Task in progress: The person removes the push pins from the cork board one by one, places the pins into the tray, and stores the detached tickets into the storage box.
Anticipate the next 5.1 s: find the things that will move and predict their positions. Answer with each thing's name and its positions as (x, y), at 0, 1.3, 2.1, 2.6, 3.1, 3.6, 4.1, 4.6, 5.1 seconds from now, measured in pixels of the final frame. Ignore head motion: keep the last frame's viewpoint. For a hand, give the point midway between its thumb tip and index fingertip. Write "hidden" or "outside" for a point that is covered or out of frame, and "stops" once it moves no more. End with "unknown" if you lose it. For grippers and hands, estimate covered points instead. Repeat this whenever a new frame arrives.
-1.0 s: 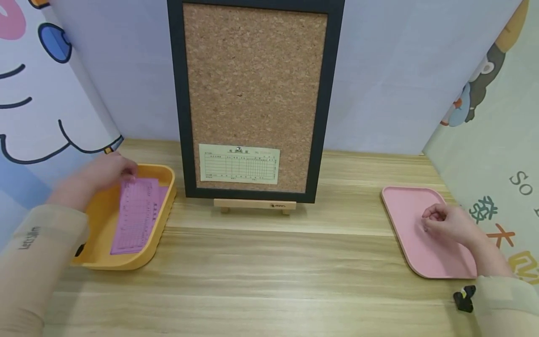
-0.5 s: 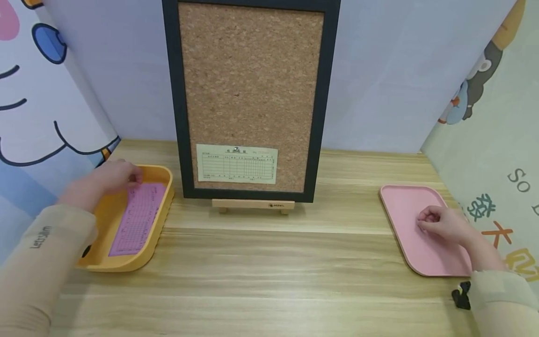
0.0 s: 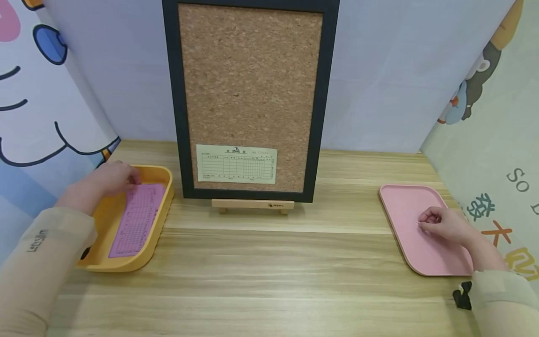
left hand: (144, 186) (163, 157) (181, 151) (194, 152) (201, 151) (206, 152) (206, 155) stops
right hand: (407, 220) (413, 187) (373, 178) (348, 176) (317, 170) (283, 170) (259, 165) (250, 159) (249, 158)

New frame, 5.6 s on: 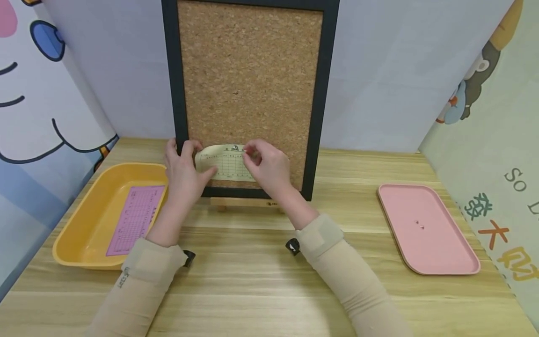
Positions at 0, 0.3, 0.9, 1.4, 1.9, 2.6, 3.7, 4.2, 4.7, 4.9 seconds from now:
pale green paper ticket: (235, 163) (235, 163) (234, 163) (233, 163) (233, 163) (233, 163) (228, 162) (222, 159) stops
small metal push pin: (236, 146) (236, 146) (235, 147) (235, 146) (234, 146) (235, 147) (248, 147) (261, 143) (283, 139) (293, 138)
left hand: (209, 160) (207, 160) (205, 160) (205, 160) (205, 161) (205, 161) (199, 160) (194, 158) (190, 158) (188, 157)
right hand: (244, 152) (239, 152) (235, 150) (236, 148) (236, 148) (236, 149) (247, 149) (262, 145) (283, 143) (292, 143)

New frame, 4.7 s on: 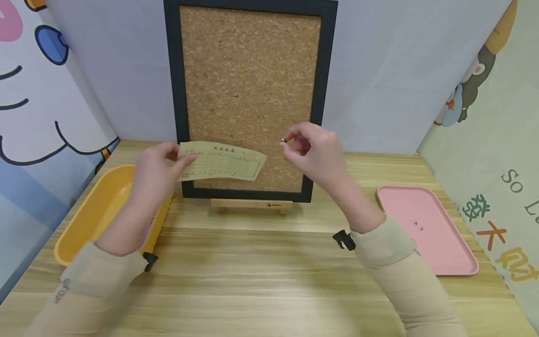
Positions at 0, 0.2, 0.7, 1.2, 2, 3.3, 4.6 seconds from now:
pale green paper ticket: (221, 161) (218, 160) (211, 161) (197, 161) (168, 163) (123, 187) (135, 221)
small metal push pin: (283, 140) (293, 140) (316, 140) (349, 143) (396, 155) (421, 185) hidden
left hand: (191, 160) (189, 158) (182, 151) (169, 146) (149, 137) (128, 159) (146, 191)
right hand: (283, 144) (292, 144) (314, 144) (344, 148) (389, 161) (410, 188) (401, 210)

